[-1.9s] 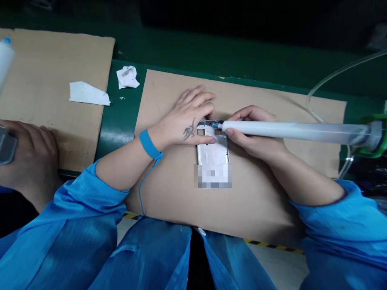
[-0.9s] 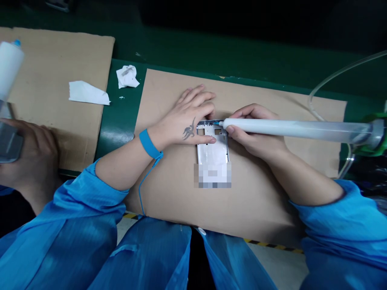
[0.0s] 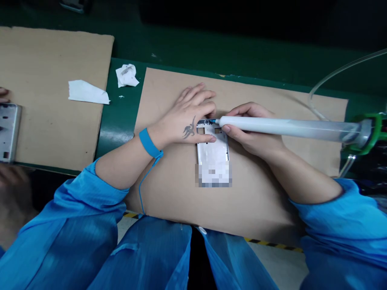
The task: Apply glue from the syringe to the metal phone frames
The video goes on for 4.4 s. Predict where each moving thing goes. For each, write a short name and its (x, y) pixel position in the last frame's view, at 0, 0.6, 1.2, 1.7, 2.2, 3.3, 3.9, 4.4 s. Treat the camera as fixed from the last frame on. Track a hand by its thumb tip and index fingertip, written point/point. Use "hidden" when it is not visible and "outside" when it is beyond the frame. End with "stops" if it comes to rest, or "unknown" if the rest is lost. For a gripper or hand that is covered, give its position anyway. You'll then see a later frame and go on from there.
white glue syringe with green cap: (296, 128) (320, 121) (274, 131) (234, 149) (136, 62) (279, 156) (248, 140) (325, 109)
silver metal phone frame: (213, 152) (212, 151) (288, 54) stops
silver metal phone frame: (75, 5) (75, 5) (75, 5) (75, 5) (75, 5) (187, 136) (229, 139) (210, 145)
left hand: (216, 144)/(212, 121) (218, 143)/(211, 120) (198, 99)/(189, 74) (203, 111)/(190, 75) (200, 107)/(197, 94) (195, 112)/(198, 90) (201, 127)/(198, 110) (204, 134)/(202, 112)
right hand: (218, 126)/(226, 119) (248, 123)/(247, 121) (244, 110)/(242, 87) (212, 130)/(210, 116) (113, 50)/(105, 21) (227, 142)/(244, 102) (217, 126)/(216, 103) (253, 105)/(231, 104)

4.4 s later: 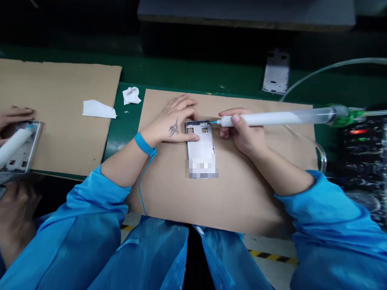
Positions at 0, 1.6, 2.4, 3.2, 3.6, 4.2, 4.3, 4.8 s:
white glue syringe with green cap: (284, 118) (242, 118) (257, 136) (261, 135) (262, 135) (264, 133) (264, 133) (269, 133)
right hand: (231, 116)/(218, 115) (206, 126)/(207, 117) (205, 134)/(213, 129) (204, 134)/(212, 128) (203, 135)/(213, 130) (202, 135)/(214, 130) (202, 135)/(214, 130) (206, 134)/(216, 129)

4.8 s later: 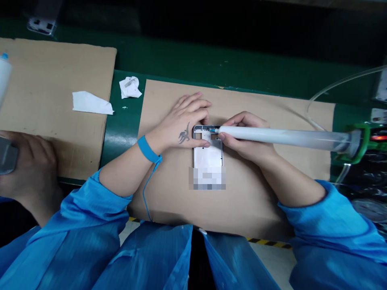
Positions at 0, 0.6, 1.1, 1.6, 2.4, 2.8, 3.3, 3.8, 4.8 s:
white glue syringe with green cap: (289, 137) (290, 137) (288, 136) (282, 136) (287, 135) (260, 146) (236, 156) (226, 148) (165, 63)
silver metal phone frame: (208, 157) (208, 157) (208, 157) (209, 157) (209, 157) (254, 117) (329, 48) stops
silver metal phone frame: (44, 17) (44, 17) (44, 17) (44, 17) (44, 17) (44, 17) (44, 17) (44, 17) (131, 31)
left hand: (209, 149)/(204, 128) (208, 149)/(204, 128) (210, 150)/(205, 128) (209, 149)/(205, 127) (209, 150)/(204, 127) (201, 107)/(198, 103) (178, 96)/(179, 81) (193, 112)/(188, 88) (194, 112)/(187, 91)

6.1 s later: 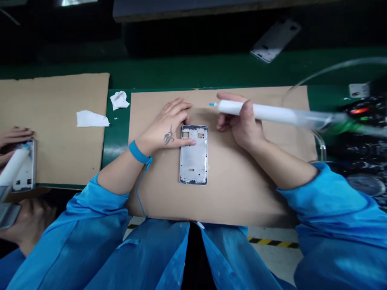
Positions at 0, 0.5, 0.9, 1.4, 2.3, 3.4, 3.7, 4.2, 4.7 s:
white glue syringe with green cap: (279, 114) (262, 128) (250, 134) (250, 134) (252, 132) (259, 127) stops
left hand: (197, 148)/(187, 128) (200, 149)/(191, 129) (201, 148)/(191, 130) (201, 148)/(190, 129) (202, 148)/(193, 130) (199, 147)/(194, 131) (199, 148)/(193, 129) (199, 148)/(195, 129) (198, 148)/(196, 129)
right hand: (238, 105)/(218, 97) (200, 134)/(209, 127) (196, 136)/(204, 126) (196, 136)/(203, 126) (196, 137)/(204, 129) (198, 138)/(207, 127) (199, 137)/(207, 128) (199, 137)/(208, 127) (197, 135)/(208, 126)

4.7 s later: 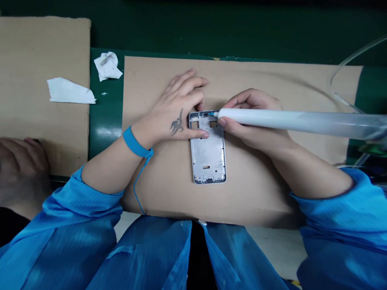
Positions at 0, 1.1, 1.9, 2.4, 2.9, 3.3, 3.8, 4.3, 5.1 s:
white glue syringe with green cap: (308, 122) (307, 120) (311, 119) (304, 122) (299, 124) (301, 124) (295, 123) (294, 121) (291, 122)
left hand: (208, 141)/(206, 116) (209, 141)/(204, 116) (210, 142)/(203, 116) (210, 143)/(199, 116) (210, 142)/(199, 116) (209, 142)/(198, 116) stops
right hand: (210, 125)/(226, 113) (209, 123)/(225, 111) (210, 124)/(225, 115) (209, 125)/(220, 116) (208, 127)/(219, 117) (209, 126)/(221, 118) (208, 125)/(219, 117) stops

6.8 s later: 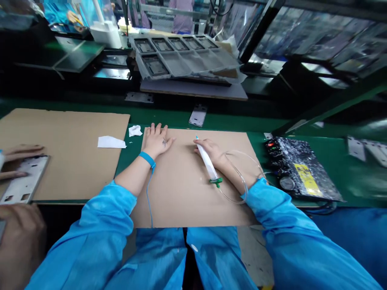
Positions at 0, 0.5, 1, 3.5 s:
white glue syringe with green cap: (207, 162) (176, 134) (153, 118) (200, 158)
silver metal phone frame: (139, 97) (139, 97) (147, 102) (202, 156)
left hand: (172, 137)/(165, 125) (179, 147)/(174, 133) (183, 153)/(179, 142) (184, 142)/(186, 138)
right hand: (195, 150)/(192, 144) (167, 128)/(162, 121) (145, 117)/(147, 104) (191, 152)/(186, 142)

